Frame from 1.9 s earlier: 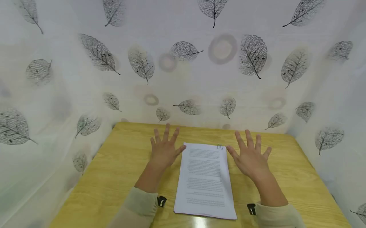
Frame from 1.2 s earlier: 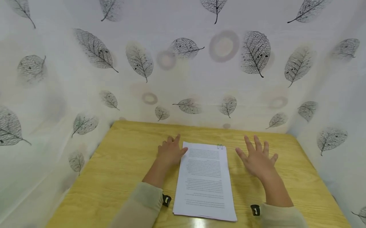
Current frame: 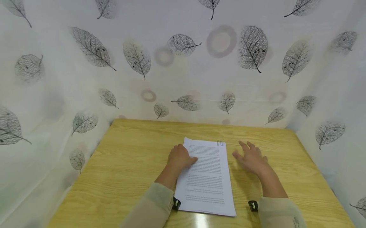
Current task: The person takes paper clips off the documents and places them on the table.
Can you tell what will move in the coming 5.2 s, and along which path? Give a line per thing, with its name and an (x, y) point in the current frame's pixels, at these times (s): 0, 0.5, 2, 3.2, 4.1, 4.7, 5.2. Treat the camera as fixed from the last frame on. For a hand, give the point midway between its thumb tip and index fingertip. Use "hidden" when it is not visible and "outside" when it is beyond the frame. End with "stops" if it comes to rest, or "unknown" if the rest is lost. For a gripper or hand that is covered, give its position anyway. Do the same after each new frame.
left hand: (189, 155) (184, 152) (180, 152) stops
right hand: (236, 147) (231, 145) (221, 141) stops

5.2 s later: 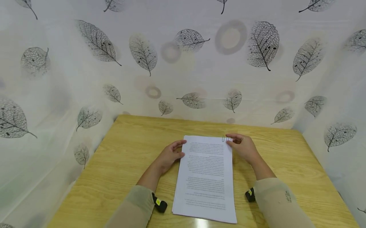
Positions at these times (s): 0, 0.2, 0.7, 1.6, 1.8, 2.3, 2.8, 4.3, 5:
blue paper clip: (228, 139) (228, 138) (230, 136) (237, 136) (240, 137) (249, 136) (257, 136) (264, 148) (264, 151)
right hand: (226, 139) (226, 137) (228, 135) (237, 134) (240, 134) (248, 134) (256, 135) (263, 147) (263, 151)

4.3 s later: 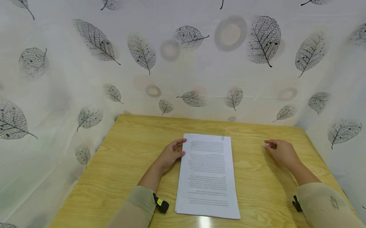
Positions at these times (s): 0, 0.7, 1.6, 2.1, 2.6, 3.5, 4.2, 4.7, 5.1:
right hand: (265, 145) (265, 150) (265, 150) (265, 150) (270, 146) (263, 131) (245, 131) (236, 131) (232, 133)

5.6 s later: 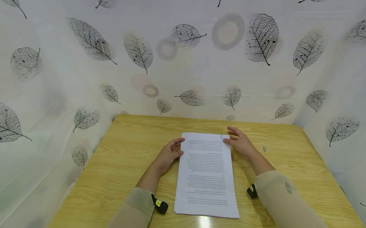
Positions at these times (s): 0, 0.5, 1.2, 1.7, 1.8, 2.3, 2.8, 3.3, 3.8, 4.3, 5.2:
green paper clip: (221, 136) (221, 136) (222, 136) (222, 136) (222, 136) (222, 136) (223, 135) (224, 135) (228, 134) (236, 130) (252, 131)
right hand: (225, 133) (220, 136) (220, 135) (220, 136) (220, 136) (221, 135) (221, 134) (223, 134) (226, 133) (234, 129) (251, 129)

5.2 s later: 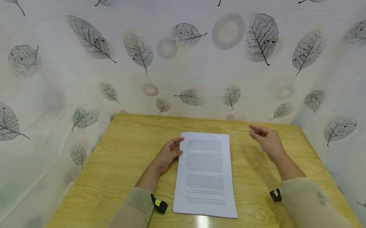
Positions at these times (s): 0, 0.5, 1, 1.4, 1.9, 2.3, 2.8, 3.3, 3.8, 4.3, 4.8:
green paper clip: (251, 130) (259, 132) (260, 135) (261, 138) (258, 143) (256, 146) stops
right hand: (250, 129) (257, 131) (258, 134) (258, 138) (256, 144) stops

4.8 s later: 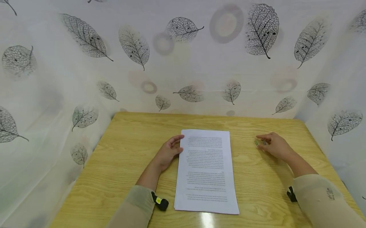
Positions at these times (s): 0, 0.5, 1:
right hand: (257, 141) (257, 131) (240, 132)

